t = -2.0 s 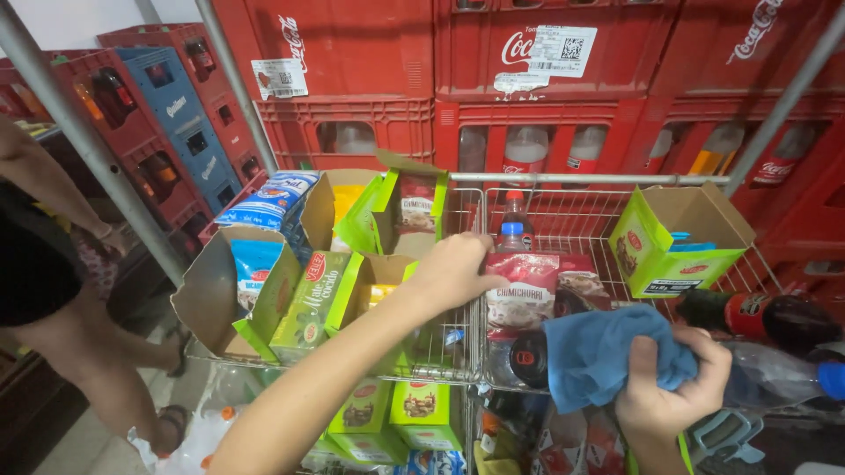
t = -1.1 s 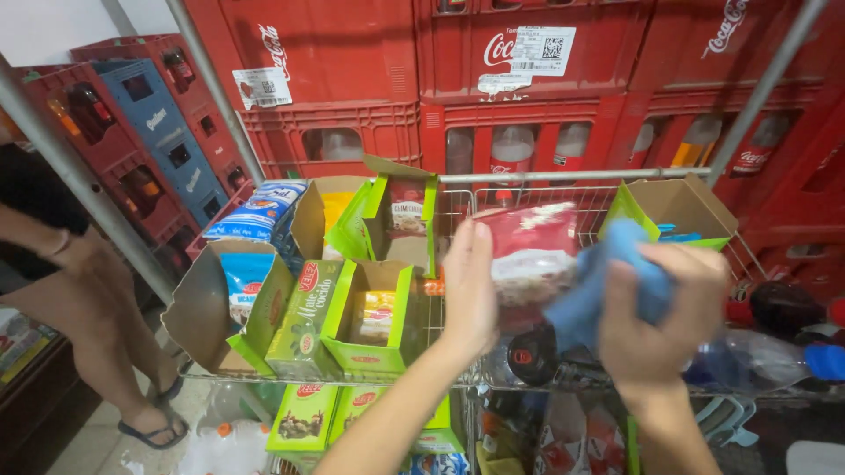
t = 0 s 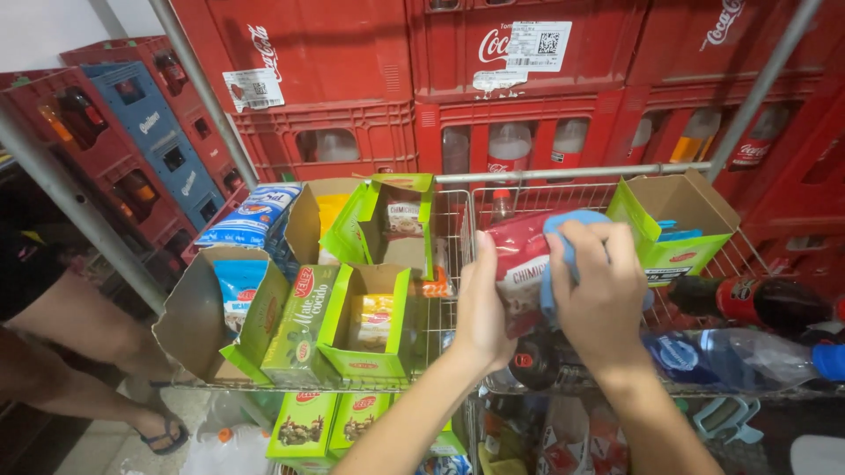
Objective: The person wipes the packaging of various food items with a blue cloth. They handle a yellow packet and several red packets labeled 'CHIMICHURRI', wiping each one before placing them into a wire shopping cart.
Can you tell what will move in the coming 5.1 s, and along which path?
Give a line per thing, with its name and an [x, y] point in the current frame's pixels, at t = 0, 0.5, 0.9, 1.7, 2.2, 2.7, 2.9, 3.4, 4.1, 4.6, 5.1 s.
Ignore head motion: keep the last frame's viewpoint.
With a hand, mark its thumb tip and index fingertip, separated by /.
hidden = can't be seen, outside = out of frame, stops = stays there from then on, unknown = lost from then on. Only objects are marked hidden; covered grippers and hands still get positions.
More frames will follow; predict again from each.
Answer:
blue cloth: [570, 251] [545, 265] [545, 294] [540, 241] [520, 283] [555, 261] [556, 240] [525, 277] [560, 330] [582, 294] [585, 266]
red chimichurri packet: [523, 270] [529, 227] [521, 251] [497, 247] [508, 241] [510, 254] [506, 259] [516, 239] [527, 237] [512, 254] [517, 251]
left hand: [487, 214]/[516, 236] [475, 218]/[522, 229] [454, 219]/[517, 217] [475, 235]/[519, 244] [440, 212]/[493, 211] [440, 211]/[517, 206] [452, 216]/[529, 213] [478, 221]/[516, 226] [485, 211]/[514, 210] [485, 220]/[534, 217] [491, 225]/[536, 233]
right hand: [553, 238]/[562, 222] [488, 267]/[492, 248] [498, 295]/[510, 290] [517, 221]/[523, 219] [479, 281]/[482, 276] [542, 248]/[549, 241] [536, 219]/[546, 213] [484, 289]/[490, 285] [566, 278]/[562, 271] [516, 315]/[521, 303] [601, 243]/[629, 224]

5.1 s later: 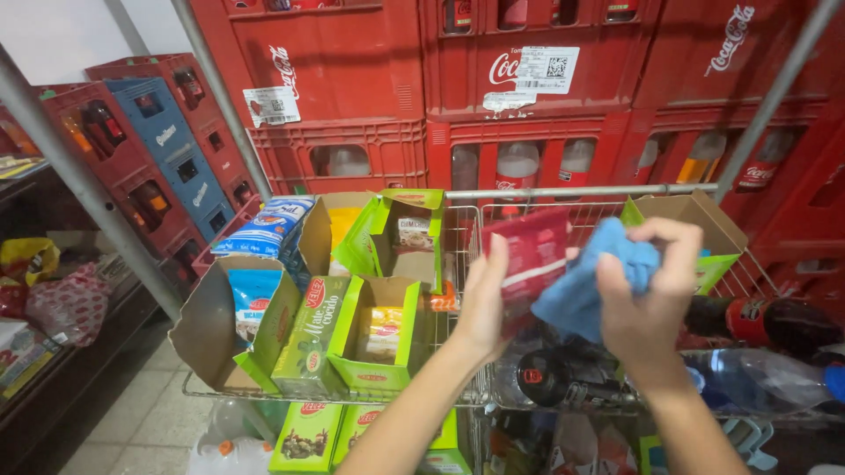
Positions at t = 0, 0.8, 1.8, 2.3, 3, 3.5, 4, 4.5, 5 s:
blue cloth: [594, 280] [546, 302] [536, 310] [558, 277] [531, 304] [552, 298] [532, 292] [567, 311] [573, 313]
red chimichurri packet: [528, 264] [510, 271] [513, 268] [519, 283] [518, 270] [511, 279] [519, 266] [518, 273] [523, 297]
left hand: [503, 238]/[546, 247] [461, 224]/[528, 210] [464, 234]/[531, 212] [481, 233]/[547, 240] [472, 242]/[537, 218] [465, 238]/[539, 218] [474, 245]/[537, 223] [470, 244]/[493, 203] [569, 356]/[478, 244]
right hand: [610, 257]/[638, 240] [528, 300]/[534, 293] [499, 325]/[505, 321] [550, 251]/[556, 245] [505, 320]/[508, 314] [545, 284]/[544, 282] [508, 301]/[521, 286] [529, 337]/[538, 322] [560, 341]/[563, 312]

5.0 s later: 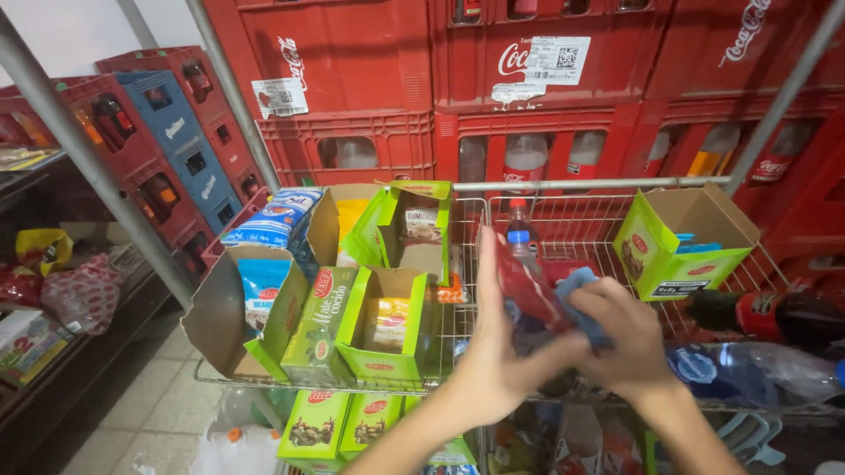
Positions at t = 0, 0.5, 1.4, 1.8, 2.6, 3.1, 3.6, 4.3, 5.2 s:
blue cloth: [581, 303] [566, 311] [588, 311] [585, 314] [580, 313] [604, 313] [658, 307] [671, 401] [667, 402]
red chimichurri packet: [531, 286] [514, 304] [420, 217] [422, 227] [423, 238] [426, 243] [424, 237] [422, 229] [422, 229]
red chimichurri packet: [581, 263] [581, 263] [581, 263] [581, 263] [581, 263] [581, 263] [581, 263] [609, 271] [606, 269]
left hand: [577, 343]/[487, 232] [477, 279]/[493, 294] [392, 214]/[399, 211] [410, 215]/[412, 217] [421, 216]/[423, 215] [419, 201]/[420, 193] [415, 216]/[419, 222] [596, 248]/[601, 244] [598, 277]/[590, 260]
right hand: [567, 331]/[571, 302] [540, 328]/[557, 303] [567, 317]/[593, 310] [560, 321]/[585, 310] [553, 318]/[577, 309] [605, 299]/[635, 301] [719, 296]/[745, 312] [720, 382]/[713, 363] [707, 380]/[712, 365]

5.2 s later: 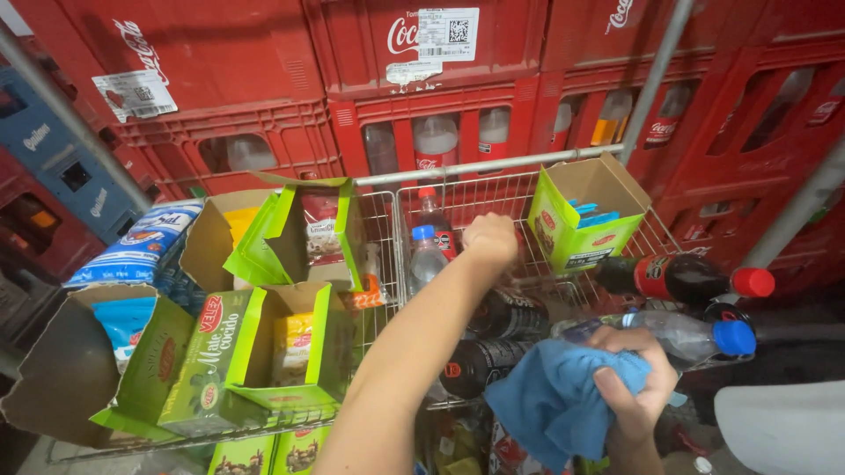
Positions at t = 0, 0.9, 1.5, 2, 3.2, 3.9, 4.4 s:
blue cloth: [565, 396] [554, 381] [452, 224] [416, 240] [413, 223] [456, 235] [404, 218]
red chimichurri packet: [502, 261] [407, 185] [413, 216] [395, 191] [416, 183] [403, 214] [384, 195]
left hand: [506, 262]/[498, 245] [434, 218]/[434, 183] [403, 200]/[459, 214] [367, 193]/[409, 219] [375, 203]/[421, 217] [366, 190]/[429, 193] [380, 196]/[423, 221]
right hand: [599, 369]/[604, 350] [593, 332]/[598, 325] [432, 175]/[454, 176] [389, 250]/[373, 230] [375, 220]/[373, 207] [455, 215]/[449, 206] [383, 203]/[377, 193]

